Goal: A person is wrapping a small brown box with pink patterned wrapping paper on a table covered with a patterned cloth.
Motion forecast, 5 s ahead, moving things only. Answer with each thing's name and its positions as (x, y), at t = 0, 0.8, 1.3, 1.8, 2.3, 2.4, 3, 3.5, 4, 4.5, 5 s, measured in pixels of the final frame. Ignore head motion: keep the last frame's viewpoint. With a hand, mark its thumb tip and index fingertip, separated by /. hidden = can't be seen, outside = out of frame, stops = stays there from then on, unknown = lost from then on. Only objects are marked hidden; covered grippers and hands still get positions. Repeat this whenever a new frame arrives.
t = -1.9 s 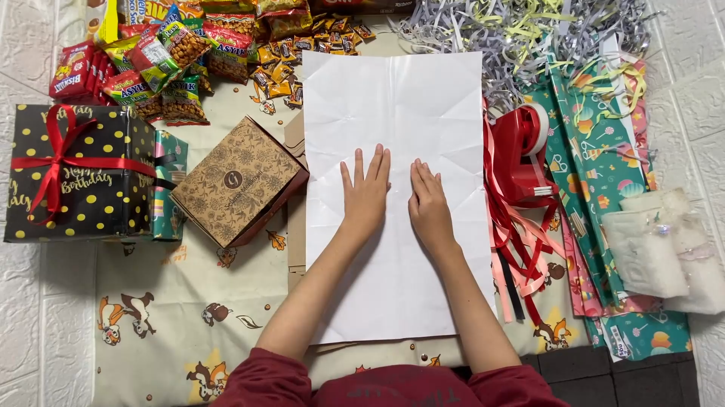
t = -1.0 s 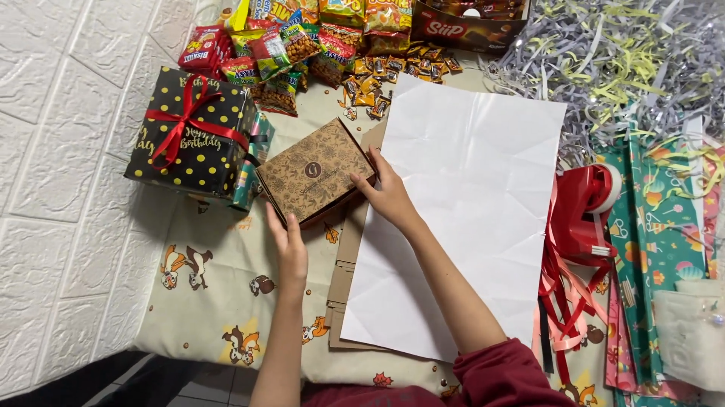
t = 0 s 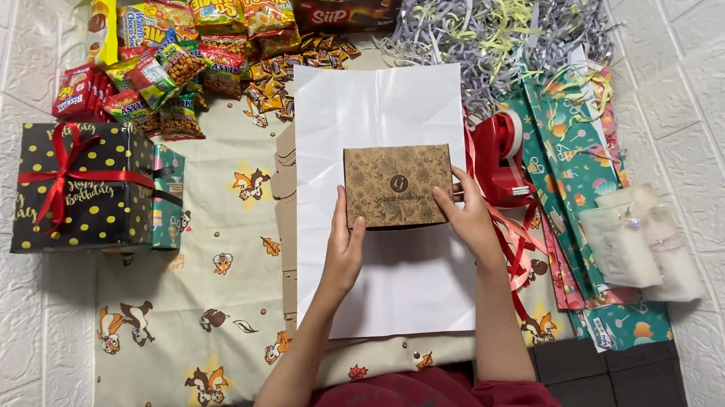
left hand: (361, 218)/(341, 185) (365, 193)/(337, 160) (346, 179)/(318, 151) (354, 191)/(336, 152) (352, 195)/(332, 155) (353, 195)/(333, 154) (348, 200)/(333, 164) (372, 245)/(387, 200) (367, 239)/(386, 200) (374, 238)/(387, 200) (411, 265)/(417, 228)
right hand: (432, 190)/(450, 167) (416, 182)/(439, 150) (437, 173)/(449, 145) (433, 181)/(439, 148) (430, 183)/(440, 148) (429, 184)/(438, 149) (428, 197)/(445, 155) (406, 248)/(396, 186) (418, 236)/(395, 185) (449, 171)/(447, 136) (425, 94)/(417, 85)

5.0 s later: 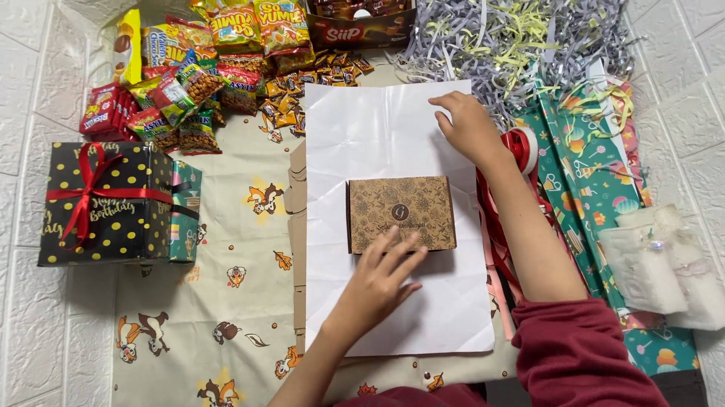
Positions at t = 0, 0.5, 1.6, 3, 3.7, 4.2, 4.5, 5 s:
pink patterned wrapping paper with white back: (395, 218) (398, 217) (405, 251) (401, 256) (392, 226) stops
left hand: (422, 286)/(428, 249) (419, 299)/(428, 285) (374, 281)/(377, 260) (397, 251)/(403, 234) (389, 217)/(394, 207) stops
right hand: (439, 113)/(430, 103) (428, 99)/(409, 79) (434, 230)/(431, 231) (429, 251)/(423, 242) (425, 216)/(414, 212) (414, 303)/(412, 270) (434, 324)/(412, 280) (439, 322)/(419, 286)

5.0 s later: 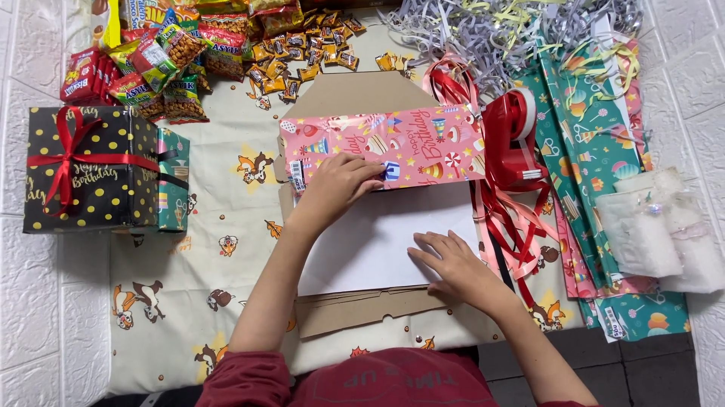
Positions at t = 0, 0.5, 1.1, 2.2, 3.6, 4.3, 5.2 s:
pink patterned wrapping paper with white back: (384, 197) (384, 194) (378, 158) (378, 155) (381, 176) (404, 169) (402, 170)
left hand: (380, 182)/(383, 170) (381, 180)/(382, 173) (381, 114)/(386, 127) (375, 147)/(374, 113) (374, 171)/(313, 135) (445, 188)/(444, 179) (446, 190)/(435, 190)
right hand: (431, 288)/(411, 253) (434, 274)/(431, 268) (433, 155)/(436, 151) (418, 130)/(425, 126) (407, 231)/(404, 212) (497, 183)/(496, 165) (488, 185)/(487, 168)

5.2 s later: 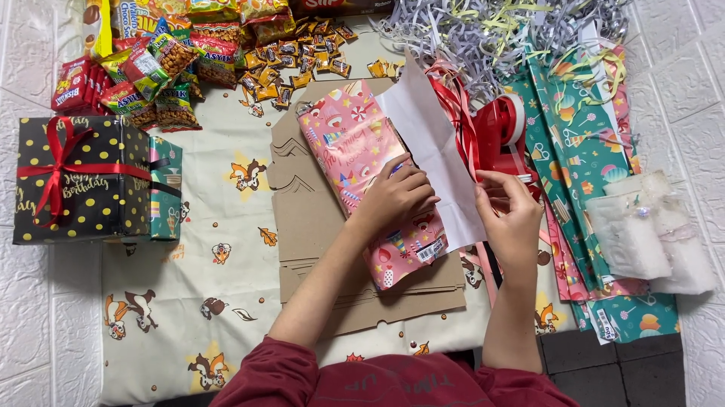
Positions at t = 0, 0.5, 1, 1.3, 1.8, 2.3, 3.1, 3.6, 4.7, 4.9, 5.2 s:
small brown floral box: hidden hidden (404, 169) (404, 169) (355, 188) (352, 186) (348, 175) (345, 172) (342, 169) (342, 169) (353, 187)
pink patterned wrapping paper with white back: (394, 175) (392, 173) (389, 175) (364, 196) (333, 203) (335, 204) (335, 198) (334, 200) (333, 203) stops
left hand: (438, 195)/(427, 195) (430, 177)/(427, 170) (404, 180)/(395, 187) (282, 248)/(299, 257) (359, 215)/(341, 189) (377, 209)/(347, 177) (367, 187)/(330, 163) (363, 185)/(328, 161) (361, 183)/(329, 161) (361, 183)/(327, 159) (355, 180)/(309, 153)
right hand: (479, 189)/(478, 173) (475, 187)/(475, 171) (474, 190)/(472, 175) (446, 207)/(440, 192) (394, 235)/(386, 222) (375, 247)/(375, 228) (429, 210)/(434, 190) (401, 223)/(411, 185) (374, 160)/(366, 129) (382, 197)/(379, 157) (392, 277)/(384, 215)

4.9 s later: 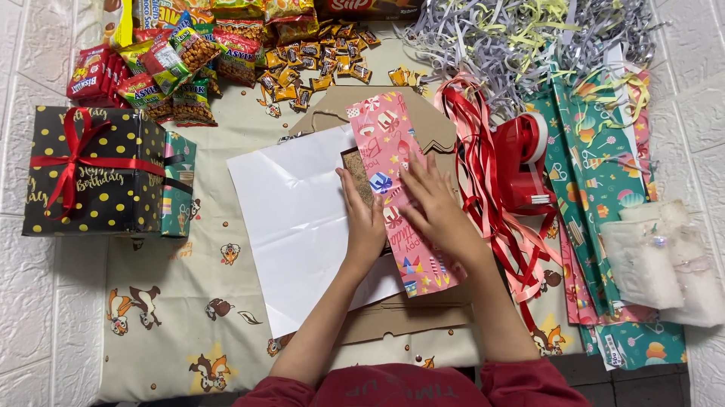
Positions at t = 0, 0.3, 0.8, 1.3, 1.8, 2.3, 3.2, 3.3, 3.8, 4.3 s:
small brown floral box: (359, 179) (369, 197) (369, 201) (371, 202) (372, 207) (372, 208) (362, 187) (362, 186) (361, 186) (368, 207)
left hand: (378, 194)/(345, 168) (371, 190)/(326, 160) (356, 164)/(347, 144) (352, 163)/(350, 151) (353, 168)/(353, 154) (367, 175)/(335, 153) (385, 202)/(345, 175) (385, 202)/(345, 175) (382, 202)/(345, 175) (304, 205)/(273, 179)
right hand: (398, 209)/(398, 168) (403, 292)/(400, 229) (417, 294)/(397, 252) (423, 287)/(395, 272) (417, 298)/(399, 279) (413, 300)/(397, 283) (428, 183)/(428, 159) (427, 184)/(424, 160) (391, 212)/(390, 180) (394, 213)/(388, 185)

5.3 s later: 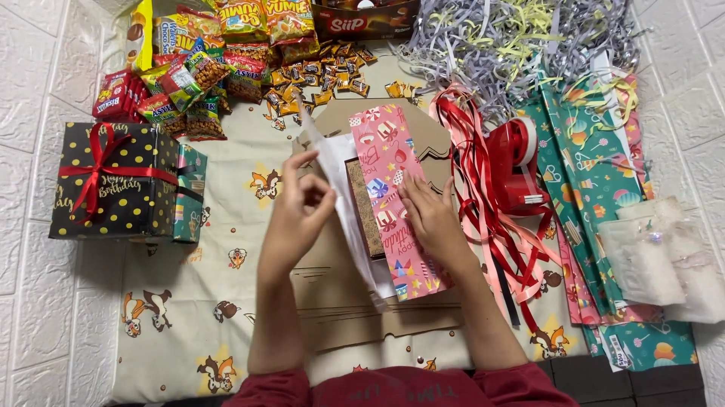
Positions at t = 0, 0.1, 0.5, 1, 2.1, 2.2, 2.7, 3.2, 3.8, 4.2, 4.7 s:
pink patterned wrapping paper with white back: (379, 203) (392, 203) (399, 200) (396, 203) (393, 204) (392, 204) (392, 201) (392, 202) (395, 198) (395, 200) (376, 185)
small silver paper shred: (298, 141) (298, 141) (298, 141) (298, 141) (312, 104) (311, 103) (496, 15) hidden hidden hidden hidden
left hand: (332, 196)/(315, 155) (366, 188)/(355, 146) (426, 185)/(428, 148) (438, 188)/(436, 164) (432, 203)/(425, 197) (432, 201)/(424, 196) (431, 201)/(428, 194) (432, 204)/(433, 189) (402, 194)/(409, 181) (374, 242)/(356, 218) (346, 209)/(343, 169)
right hand: (404, 203)/(400, 175) (408, 196)/(411, 163) (453, 160)/(442, 143) (448, 161)/(440, 146) (341, 99)/(342, 98) (346, 92)/(345, 90) (509, 4)/(507, 3) (561, 2)/outside (433, 209)/(438, 191) (435, 210)/(442, 191) (390, 217)/(421, 186)

